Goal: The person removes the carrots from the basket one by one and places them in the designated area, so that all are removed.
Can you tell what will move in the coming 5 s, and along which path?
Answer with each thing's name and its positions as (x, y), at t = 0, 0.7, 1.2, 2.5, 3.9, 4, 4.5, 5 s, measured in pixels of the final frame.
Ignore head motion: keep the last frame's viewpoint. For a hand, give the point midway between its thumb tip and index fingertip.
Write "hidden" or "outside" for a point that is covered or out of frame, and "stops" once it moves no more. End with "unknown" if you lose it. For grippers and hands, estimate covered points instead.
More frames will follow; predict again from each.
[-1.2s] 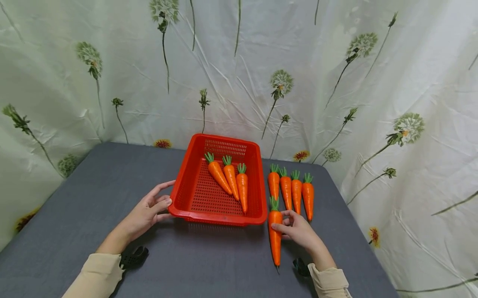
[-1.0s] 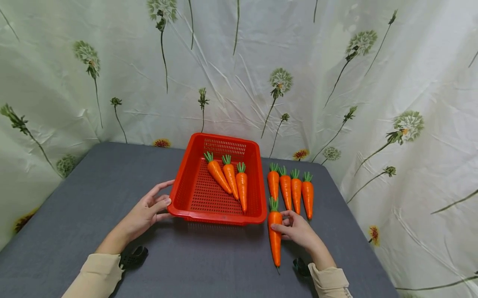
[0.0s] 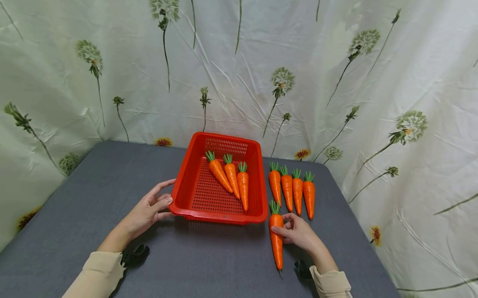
right hand: (275, 226) (277, 226) (278, 226) (283, 210) (260, 170) (257, 168) (244, 161) (230, 161)

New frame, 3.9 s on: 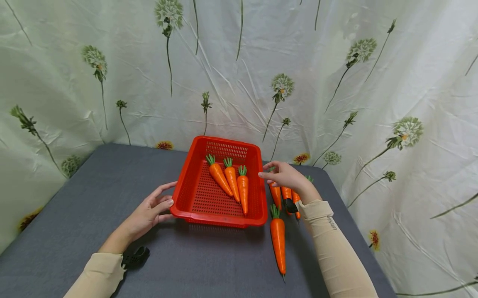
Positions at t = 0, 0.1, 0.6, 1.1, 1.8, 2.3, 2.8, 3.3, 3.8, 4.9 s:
orange toy carrot: (220, 176) (220, 176) (220, 176) (220, 176) (220, 176) (219, 177) (215, 179) (212, 179) (211, 183) (216, 174)
right hand: (260, 173) (257, 171) (244, 164) (230, 164) (218, 168) (213, 172) (212, 175) (210, 184) (209, 188) (213, 177)

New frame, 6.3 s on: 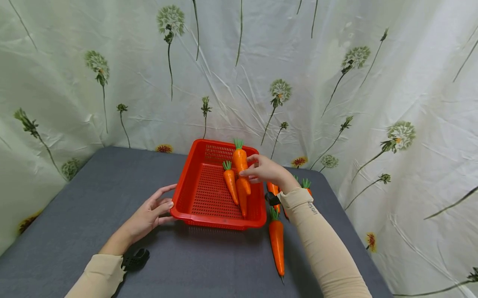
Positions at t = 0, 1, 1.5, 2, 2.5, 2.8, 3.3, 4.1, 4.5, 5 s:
orange toy carrot: (242, 168) (265, 175) (273, 184) (278, 196) (284, 205) (285, 215) (288, 224) (292, 235) (295, 236) (294, 242)
right hand: (241, 168) (266, 174) (274, 182) (279, 194) (284, 206) (285, 214) (288, 223) (293, 233) (295, 236) (294, 241)

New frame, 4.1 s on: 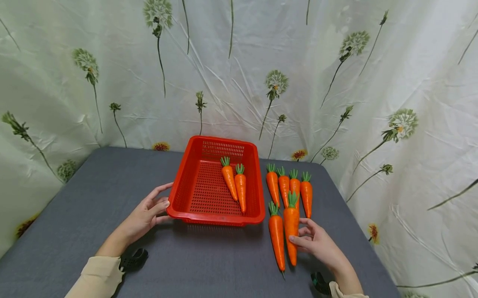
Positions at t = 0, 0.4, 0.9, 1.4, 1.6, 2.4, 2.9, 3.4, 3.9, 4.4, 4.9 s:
orange toy carrot: (291, 231) (295, 233) (293, 239) (291, 238) (291, 239) (289, 240) (288, 240) stops
right hand: (292, 229) (295, 231) (293, 237) (292, 239) (292, 239) (289, 239) (289, 238) (294, 231) (298, 218) (294, 201) (283, 182)

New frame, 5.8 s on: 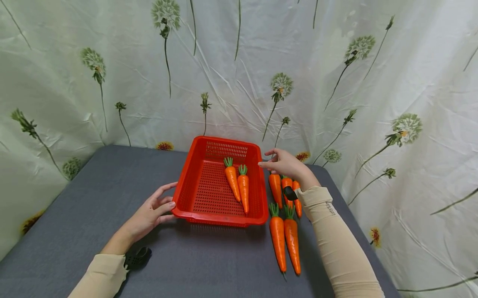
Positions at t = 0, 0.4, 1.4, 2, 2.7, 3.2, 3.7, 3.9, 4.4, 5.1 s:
orange toy carrot: (232, 180) (232, 180) (232, 180) (232, 180) (233, 180) (226, 182) (218, 183) (218, 184) (218, 182) (221, 175)
right hand: (260, 160) (251, 157) (237, 159) (232, 162) (227, 166) (223, 174) (214, 180) (213, 180) (213, 177) (216, 167)

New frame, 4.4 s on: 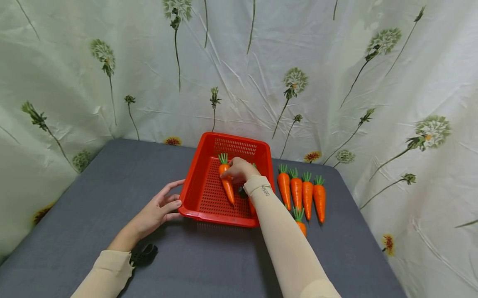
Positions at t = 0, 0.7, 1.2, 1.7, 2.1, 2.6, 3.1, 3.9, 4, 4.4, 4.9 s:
orange toy carrot: (226, 180) (229, 174) (236, 171) (245, 170) (252, 171) (262, 174) (270, 176) (288, 186) (289, 187) (294, 193) (302, 205)
right hand: (221, 175) (224, 166) (231, 161) (240, 161) (247, 159) (258, 163) (266, 166) (286, 174) (287, 176) (292, 182) (302, 193)

